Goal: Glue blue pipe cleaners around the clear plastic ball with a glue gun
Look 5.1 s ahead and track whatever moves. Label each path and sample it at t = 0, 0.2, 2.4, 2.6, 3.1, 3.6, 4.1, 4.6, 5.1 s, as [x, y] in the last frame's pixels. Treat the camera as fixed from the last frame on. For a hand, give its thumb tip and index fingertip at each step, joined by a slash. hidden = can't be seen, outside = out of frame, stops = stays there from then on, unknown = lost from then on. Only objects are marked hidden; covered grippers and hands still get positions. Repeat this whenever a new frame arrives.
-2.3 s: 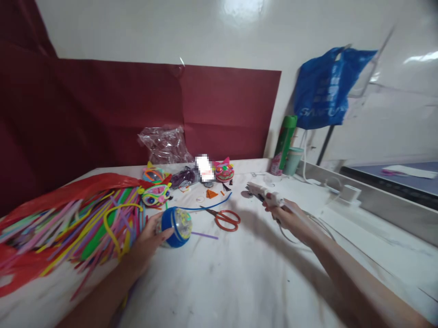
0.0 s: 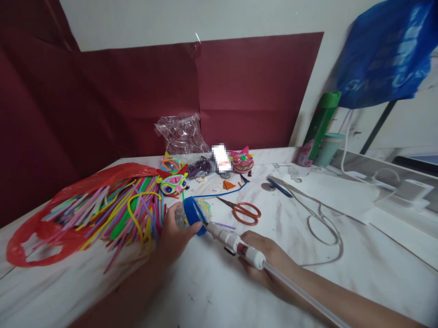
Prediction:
clear plastic ball wrapped in blue: [192, 215] [192, 214] [195, 216] [195, 216] [193, 216] [193, 221] [195, 223] stops
white hot glue gun: [234, 243] [233, 243] [236, 242] [236, 243] [264, 203] [268, 211] stops
left hand: [199, 222]/[182, 204] [198, 219]/[181, 204] [200, 224]/[185, 204] [201, 224]/[185, 204] [193, 218]/[184, 201] [193, 221]/[188, 205] [196, 229]/[188, 206] [201, 230]/[188, 205] [199, 236]/[191, 205]
right hand: [244, 253]/[243, 262] [243, 252]/[244, 261] [241, 252]/[248, 261] [242, 251]/[247, 260] [268, 212]/[267, 212] [267, 215]/[264, 210] [217, 243]/[203, 232] [220, 242]/[204, 230] [222, 244]/[205, 240]

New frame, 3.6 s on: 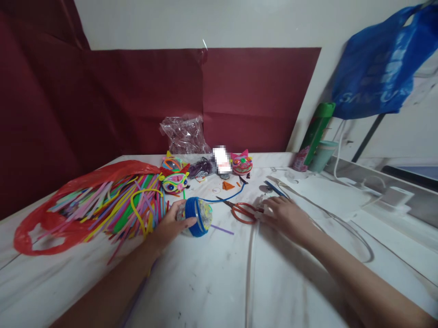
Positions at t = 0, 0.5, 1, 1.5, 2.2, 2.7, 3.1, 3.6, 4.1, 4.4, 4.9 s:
clear plastic ball wrapped in blue: [195, 217] [197, 219] [199, 218] [200, 220] [201, 219] [203, 219] [204, 218] [201, 218] [202, 217] [206, 218] [207, 222]
blue pipe cleaner: [222, 200] [224, 199] [225, 198] [227, 198] [228, 198] [228, 200] [228, 201] [228, 201] [230, 196] [232, 195] [248, 192]
left hand: [196, 216]/[190, 202] [198, 224]/[190, 203] [202, 226]/[190, 202] [201, 231]/[193, 202] [204, 233]/[198, 203] [200, 216]/[195, 204] unknown
right hand: [264, 214]/[262, 209] [218, 237]/[205, 226] [221, 236]/[206, 226] [223, 238]/[207, 234] [221, 237]/[206, 221] [220, 231]/[213, 215] [221, 230]/[215, 216] [223, 222]/[219, 214] [218, 223]/[213, 219] [219, 227]/[216, 213] [214, 237]/[218, 212]

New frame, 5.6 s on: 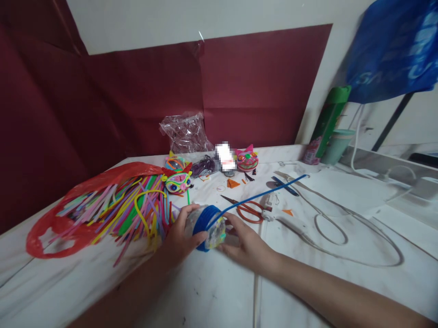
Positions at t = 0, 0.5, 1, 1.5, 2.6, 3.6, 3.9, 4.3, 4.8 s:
blue pipe cleaner: [259, 195] [256, 193] [252, 192] [234, 193] [239, 194] [251, 191] [241, 191] [252, 186] [278, 235]
left hand: [206, 232]/[198, 208] [199, 220]/[201, 207] [207, 234]/[201, 207] [209, 237]/[202, 207] [191, 212]/[190, 220] [209, 224]/[199, 206] [206, 220]/[201, 206] [205, 224]/[200, 207] [211, 233]/[205, 212]
right hand: [220, 246]/[218, 218] [222, 243]/[220, 216] [231, 229]/[225, 228] [230, 234]/[211, 225] [228, 235]/[212, 217] [223, 242]/[208, 223] [223, 242]/[207, 222] [236, 227]/[223, 221] [227, 227]/[226, 231]

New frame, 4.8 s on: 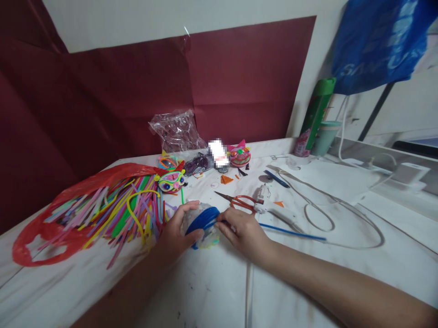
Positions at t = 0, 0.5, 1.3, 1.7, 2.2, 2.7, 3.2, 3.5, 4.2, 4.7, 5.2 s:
clear plastic ball wrapped in blue: [201, 226] [201, 227] [198, 228] [202, 232] [201, 233] [189, 222] [182, 214] [154, 196] [121, 191] [128, 194] [126, 192]
blue pipe cleaner: [267, 227] [261, 227] [253, 201] [255, 203] [258, 203] [226, 190] [228, 184] [149, 133] [74, 139] [98, 137] [94, 135]
purple pipe cleaner: hidden hidden hidden hidden hidden hidden [151, 274] [151, 274] [131, 290] [198, 255] [149, 219]
left hand: [202, 229]/[197, 209] [204, 231]/[195, 212] [198, 225]/[191, 207] [203, 232]/[196, 210] [200, 233]/[194, 210] [187, 217]/[183, 201] [177, 212]/[174, 195] [138, 194]/[142, 187] [100, 193]/[101, 191] [109, 194]/[109, 190] [104, 194]/[108, 187]
right hand: [218, 222]/[217, 227] [216, 226]/[216, 230] [221, 216]/[217, 209] [221, 221]/[214, 220] [226, 219]/[217, 223] [252, 178]/[250, 183] [263, 172]/[261, 176] [264, 175]/[258, 175] [175, 228]/[174, 229] [190, 217]/[191, 219] [156, 183]/[152, 181]

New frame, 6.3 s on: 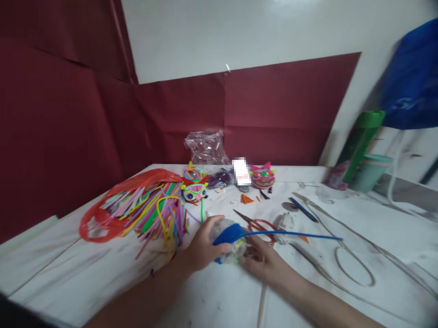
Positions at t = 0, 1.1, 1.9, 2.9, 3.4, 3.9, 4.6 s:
blue pipe cleaner: [287, 233] [268, 192] [289, 215] [284, 224] [269, 216] [272, 215] [293, 214]
left hand: [227, 245]/[223, 217] [218, 233]/[214, 215] [225, 247]/[221, 220] [227, 239]/[224, 222] [227, 255]/[225, 222] [231, 253]/[225, 221] [230, 255]/[225, 225]
right hand: [238, 256]/[234, 236] [243, 246]/[237, 227] [236, 249]/[236, 231] [241, 241]/[240, 235] [242, 241]/[240, 234] [242, 241]/[240, 232] [237, 255]/[238, 230]

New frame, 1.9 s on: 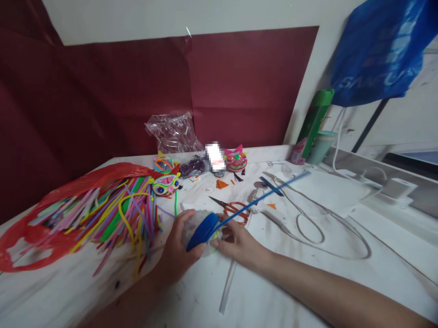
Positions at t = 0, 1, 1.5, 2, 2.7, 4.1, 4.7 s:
clear plastic ball wrapped in blue: [203, 232] [209, 239] [208, 237] [209, 236] [208, 237] [194, 223] [197, 224]
white hot glue gun: [257, 202] [257, 202] [257, 202] [257, 202] [257, 202] [262, 190] [245, 215]
blue pipe cleaner: [260, 198] [256, 208] [242, 202] [245, 200] [264, 196] [208, 161] [205, 163]
left hand: [200, 242]/[194, 214] [200, 235]/[198, 215] [202, 250]/[199, 215] [206, 248]/[199, 214] [204, 250]/[198, 218] [191, 226]/[183, 207] [194, 231]/[187, 207]
right hand: [210, 242]/[210, 222] [215, 234]/[215, 225] [215, 233]/[215, 225] [215, 234]/[215, 223] [211, 249]/[212, 222] [267, 202]/[267, 199] [247, 227]/[240, 232]

